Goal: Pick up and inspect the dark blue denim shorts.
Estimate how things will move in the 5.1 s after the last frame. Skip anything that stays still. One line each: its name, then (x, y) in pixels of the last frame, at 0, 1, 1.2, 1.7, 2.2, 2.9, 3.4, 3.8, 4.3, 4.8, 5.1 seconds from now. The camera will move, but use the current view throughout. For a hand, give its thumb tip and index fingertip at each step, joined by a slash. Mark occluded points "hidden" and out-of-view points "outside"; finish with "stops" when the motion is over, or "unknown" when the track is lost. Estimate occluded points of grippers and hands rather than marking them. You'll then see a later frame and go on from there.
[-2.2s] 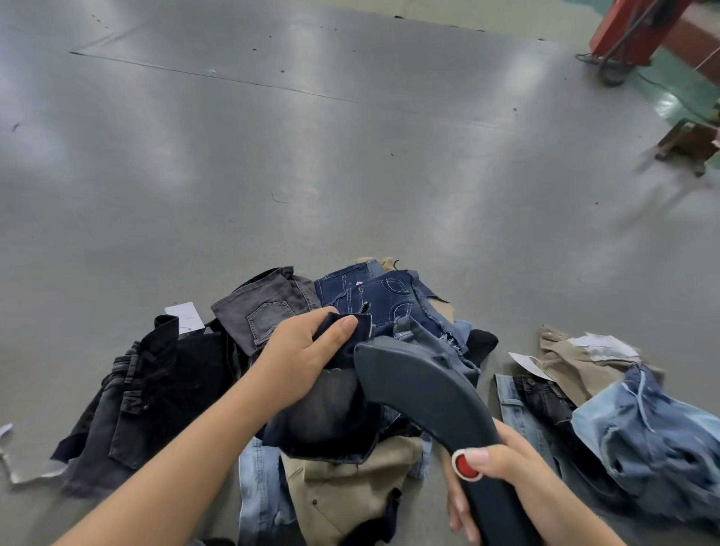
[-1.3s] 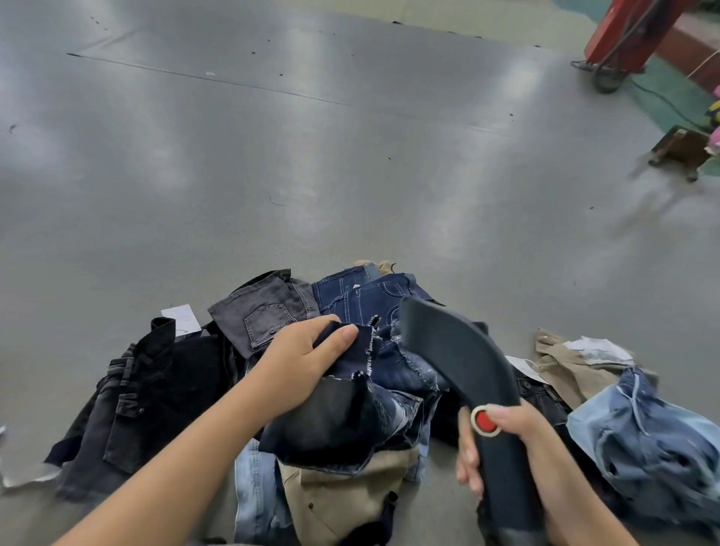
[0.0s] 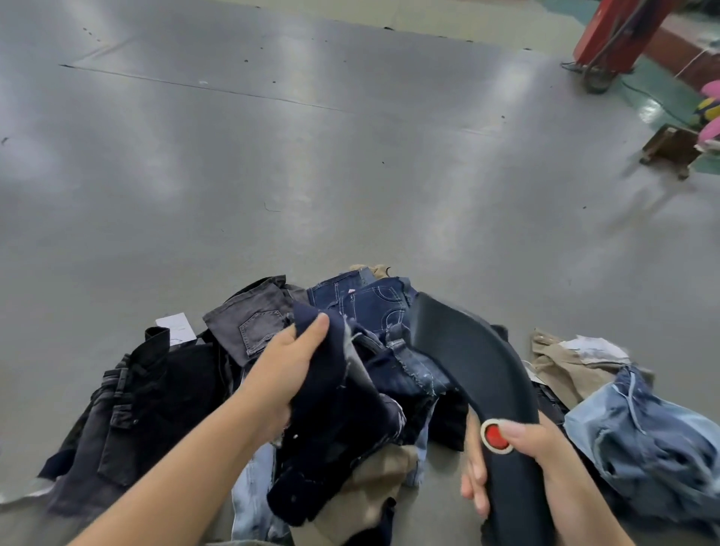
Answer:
dark blue denim shorts: (334, 422) (313, 438) (327, 432) (333, 431) (342, 433) (345, 430) (341, 428) (336, 406) (359, 409) (301, 428) (341, 424)
dark gray handheld nozzle tool with red button: (498, 405) (421, 442) (437, 418) (437, 426) (459, 415) (487, 389) (439, 415) (492, 369) (476, 407) (408, 443) (446, 400)
left hand: (331, 315)/(345, 329) (329, 309)/(345, 312) (342, 321)/(359, 326) (350, 325)/(374, 339) (348, 332)/(371, 346) (341, 329)/(361, 338) (346, 330)/(369, 338) (302, 303)/(347, 324) (337, 320)/(357, 322) (318, 303)/(340, 317) (339, 319)/(359, 323)
right hand: (469, 438)/(470, 460) (434, 511)/(389, 421) (431, 470)/(403, 447) (433, 491)/(400, 461) (431, 490)/(446, 490) (466, 412)/(459, 446) (419, 451)/(413, 469) (470, 378)/(465, 403) (464, 449)/(446, 459) (407, 520)/(367, 417) (433, 430)/(421, 446)

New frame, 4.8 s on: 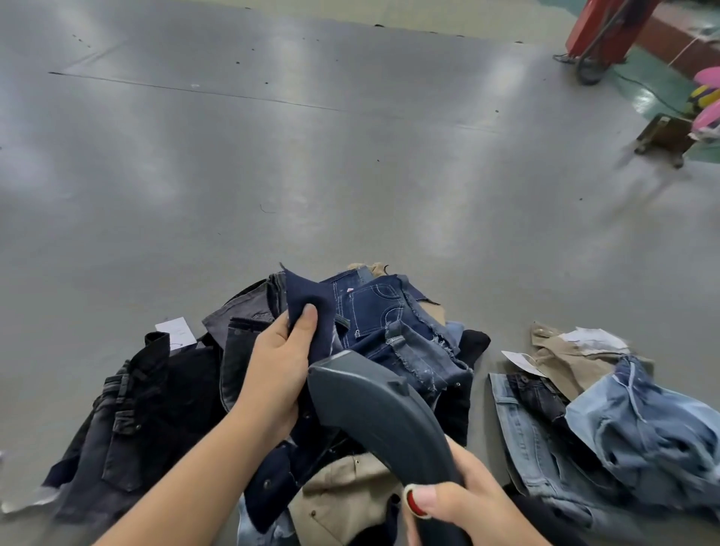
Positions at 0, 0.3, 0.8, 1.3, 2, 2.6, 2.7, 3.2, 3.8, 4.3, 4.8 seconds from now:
dark blue denim shorts: (302, 428) (342, 423) (316, 418) (324, 432) (329, 401) (309, 405) (307, 402) (350, 404) (340, 398) (331, 402) (320, 405)
dark gray handheld nozzle tool with red button: (407, 439) (444, 395) (416, 426) (409, 429) (484, 360) (403, 434) (402, 431) (455, 384) (441, 393) (428, 404) (425, 418)
left hand: (315, 303)/(337, 316) (336, 318)/(357, 321) (322, 312)/(343, 315) (320, 310)/(340, 310) (310, 306)/(340, 311) (315, 298)/(340, 307) (321, 300)/(345, 310) (317, 310)/(341, 330) (315, 307)/(341, 323) (331, 312)/(355, 326) (318, 305)/(342, 314)
right hand: (409, 515)/(366, 415) (432, 425)/(422, 441) (415, 478)/(382, 421) (414, 502)/(372, 441) (462, 370)/(463, 396) (409, 506)/(371, 412) (405, 503)/(369, 410) (439, 417)/(430, 431) (415, 423)/(420, 448) (413, 435)/(411, 455) (434, 497)/(396, 466)

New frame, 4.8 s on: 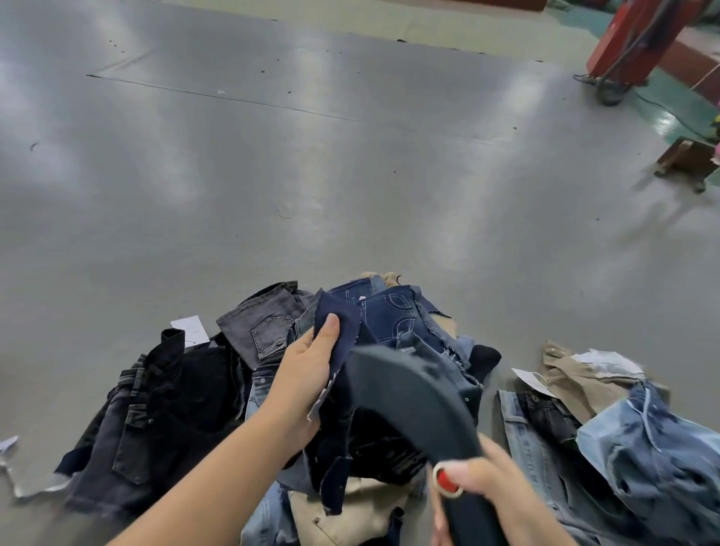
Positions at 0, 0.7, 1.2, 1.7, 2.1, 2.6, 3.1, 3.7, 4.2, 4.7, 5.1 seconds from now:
dark blue denim shorts: (335, 411) (359, 409) (339, 393) (346, 413) (333, 394) (329, 394) (346, 405) (360, 403) (370, 396) (375, 400) (369, 408)
dark gray handheld nozzle tool with red button: (441, 430) (481, 410) (471, 423) (456, 423) (443, 452) (419, 458) (438, 426) (474, 407) (521, 392) (499, 406) (470, 401)
left hand: (338, 312)/(361, 322) (340, 319)/(357, 324) (346, 321)/(358, 306) (357, 347)/(361, 317) (332, 322)/(337, 303) (328, 319)/(333, 302) (344, 331)/(350, 313) (347, 340)/(357, 323) (371, 314)/(379, 286) (354, 426)/(329, 399) (322, 384)/(326, 388)
right hand: (449, 509)/(409, 476) (452, 446)/(454, 476) (450, 487)/(439, 470) (451, 468)/(435, 465) (457, 520)/(411, 453) (421, 511)/(385, 445) (428, 463)/(414, 451) (456, 431)/(448, 451) (494, 391)/(491, 409) (473, 411)/(470, 425) (445, 401)/(446, 409)

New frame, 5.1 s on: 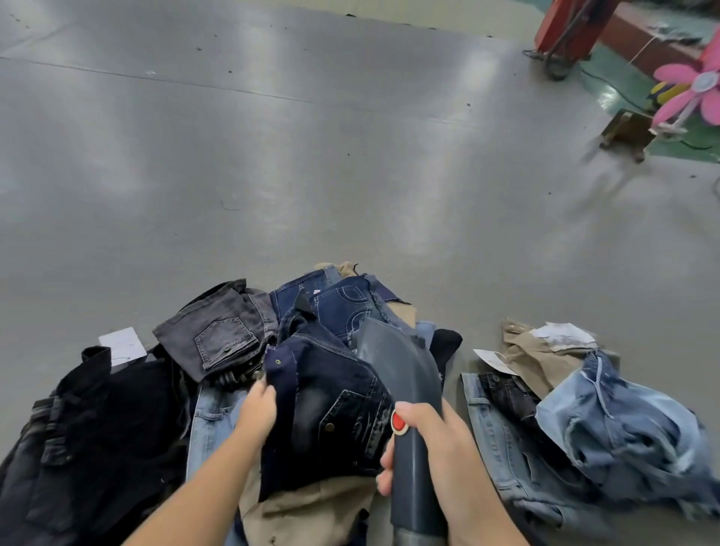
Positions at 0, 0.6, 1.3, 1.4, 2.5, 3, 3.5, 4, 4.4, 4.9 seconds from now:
dark blue denim shorts: (326, 411) (308, 419) (266, 431) (278, 434) (295, 453) (276, 463) (289, 472) (276, 464) (283, 454) (268, 462)
dark gray handheld nozzle tool with red button: (414, 408) (410, 419) (369, 438) (386, 422) (422, 399) (359, 467) (427, 391) (384, 429) (402, 413) (372, 432)
left hand: (273, 392)/(277, 394) (271, 318)/(289, 331) (240, 332)/(269, 330) (246, 342)/(274, 343) (259, 349)/(286, 361) (251, 335)/(286, 340) (272, 369)/(307, 372) (265, 355)/(295, 356) (246, 347)/(293, 354) (260, 353)/(286, 372)
right hand: (387, 410)/(389, 418) (381, 478)/(377, 464) outside/(328, 484) (362, 461)/(357, 492) (403, 417)/(400, 463) outside/(312, 476) (406, 412)/(411, 443) (353, 434)/(358, 440) (373, 443)/(379, 486) (361, 477)/(350, 497)

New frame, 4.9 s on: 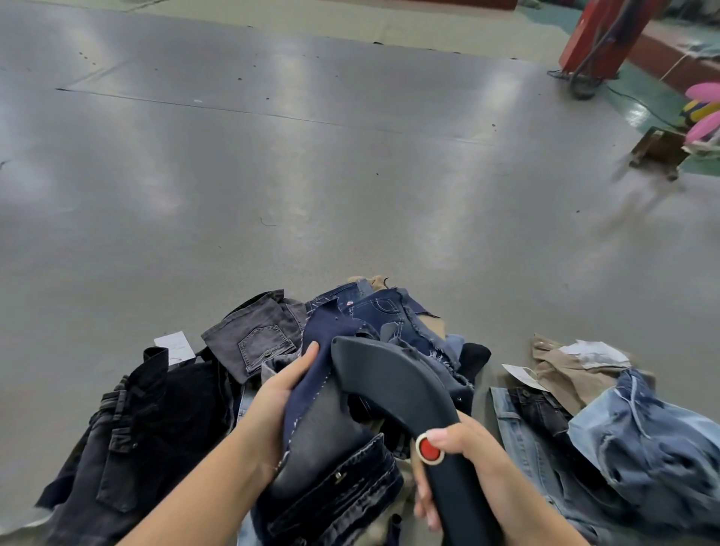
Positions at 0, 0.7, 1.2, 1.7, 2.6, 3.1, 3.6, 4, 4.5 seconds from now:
dark blue denim shorts: (332, 445) (358, 408) (325, 403) (359, 417) (354, 441) (347, 422) (365, 443) (339, 443) (365, 455)
dark gray handheld nozzle tool with red button: (428, 419) (471, 398) (462, 410) (454, 421) (428, 447) (456, 425) (460, 405) (419, 454) (456, 400)
left hand: (322, 352)/(346, 368) (338, 349)/(346, 309) (307, 336)/(307, 311) (330, 350)/(340, 323) (335, 351)/(354, 331) (317, 346)/(333, 327) (354, 374)/(373, 362) (324, 351)/(345, 345) (359, 386)/(378, 379)
right hand: (421, 455)/(410, 473) (452, 417)/(447, 444) unknown

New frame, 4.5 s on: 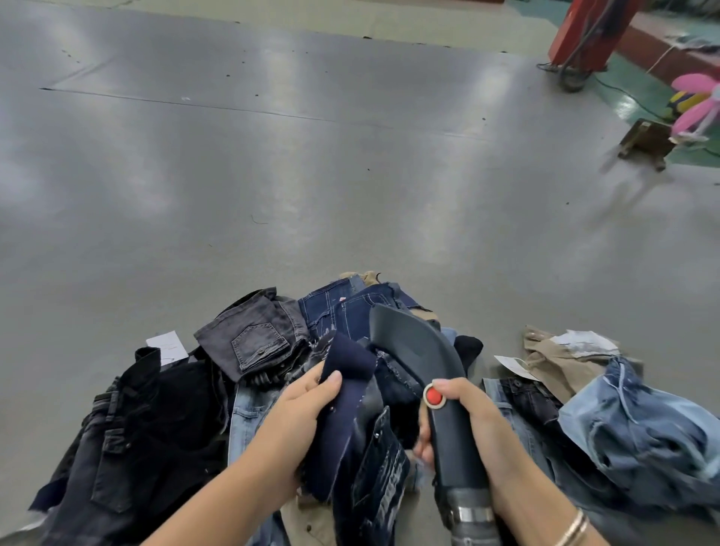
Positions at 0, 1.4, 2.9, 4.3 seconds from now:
dark blue denim shorts: (354, 445) (339, 463) (354, 391) hidden
dark gray handheld nozzle tool with red button: (443, 388) (441, 389) (443, 359) hidden
left hand: (348, 377)/(367, 370) (334, 386)/(349, 408) (393, 382)/(418, 394) unknown
right hand: (422, 395)/(425, 424) (420, 395)/(426, 417) (422, 389)/(401, 386) unknown

